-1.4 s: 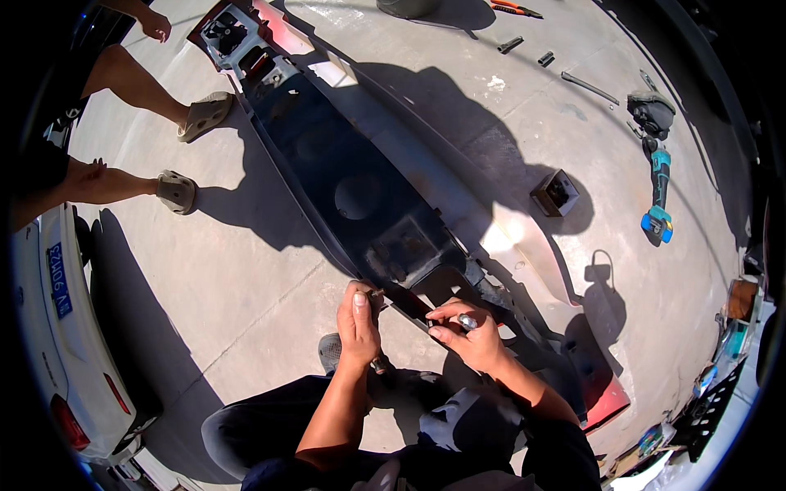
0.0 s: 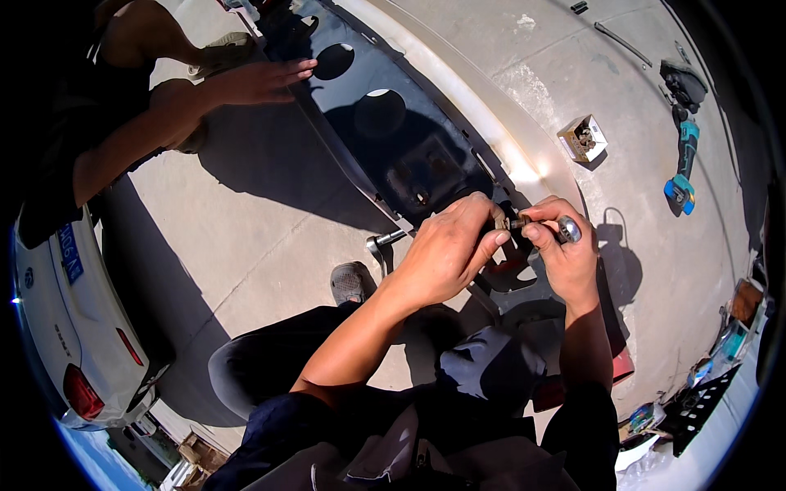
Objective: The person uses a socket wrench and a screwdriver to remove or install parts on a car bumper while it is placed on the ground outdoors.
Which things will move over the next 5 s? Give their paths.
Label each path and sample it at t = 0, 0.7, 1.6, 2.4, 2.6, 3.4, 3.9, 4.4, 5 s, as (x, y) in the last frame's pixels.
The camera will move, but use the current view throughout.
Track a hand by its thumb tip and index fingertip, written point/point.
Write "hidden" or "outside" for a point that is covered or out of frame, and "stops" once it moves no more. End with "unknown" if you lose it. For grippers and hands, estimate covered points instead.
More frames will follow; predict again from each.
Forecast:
ratchet wrench with long socket: (378, 244) (378, 244) (378, 244) (381, 243) (380, 244) (349, 228) (356, 225) (349, 226) (350, 229)
chrome socket tool: (567, 230) (578, 232) (622, 157) (473, 257) (477, 220) hidden hidden hidden hidden
small bolt with nut: (513, 223) (523, 228) (608, 157) hidden hidden hidden hidden hidden hidden
left hand: (506, 234)/(491, 225) (511, 242)/(502, 222) (376, 176)/(379, 170) (390, 248)/(369, 242) (388, 249)/(369, 244) (362, 222)/(356, 223) (376, 221)/(357, 217) (361, 220)/(353, 215) (347, 239)/(351, 218)
right hand: (526, 225)/(530, 215) (537, 230)/(541, 221) (609, 153)/(604, 169) (479, 256)/(471, 250) (482, 221)/(469, 224) (421, 194)/(410, 175) (420, 198)/(404, 184) (458, 185)/(451, 170) (446, 186)/(440, 173)

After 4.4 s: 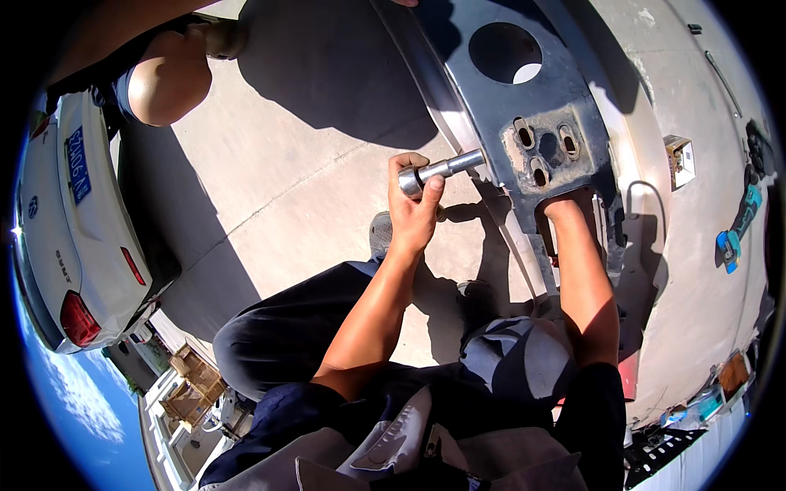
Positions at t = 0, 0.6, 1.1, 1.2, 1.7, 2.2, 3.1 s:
ratchet wrench with long socket: (418, 179) (417, 183) (416, 184) (419, 182) (404, 183) (365, 174) (355, 179)
left hand: (437, 176)/(423, 165) (415, 196)/(418, 167) (445, 186)/(443, 199) (444, 185)/(445, 202) (451, 237)/(446, 256) (431, 201)/(425, 215) (426, 215)/(419, 228)
right hand: (540, 158)/(536, 139) (525, 154)/(521, 137) (525, 173)/(523, 156) (526, 173)/(524, 156) (520, 187)/(519, 171) (496, 175)/(493, 169) (492, 167)/(478, 168)

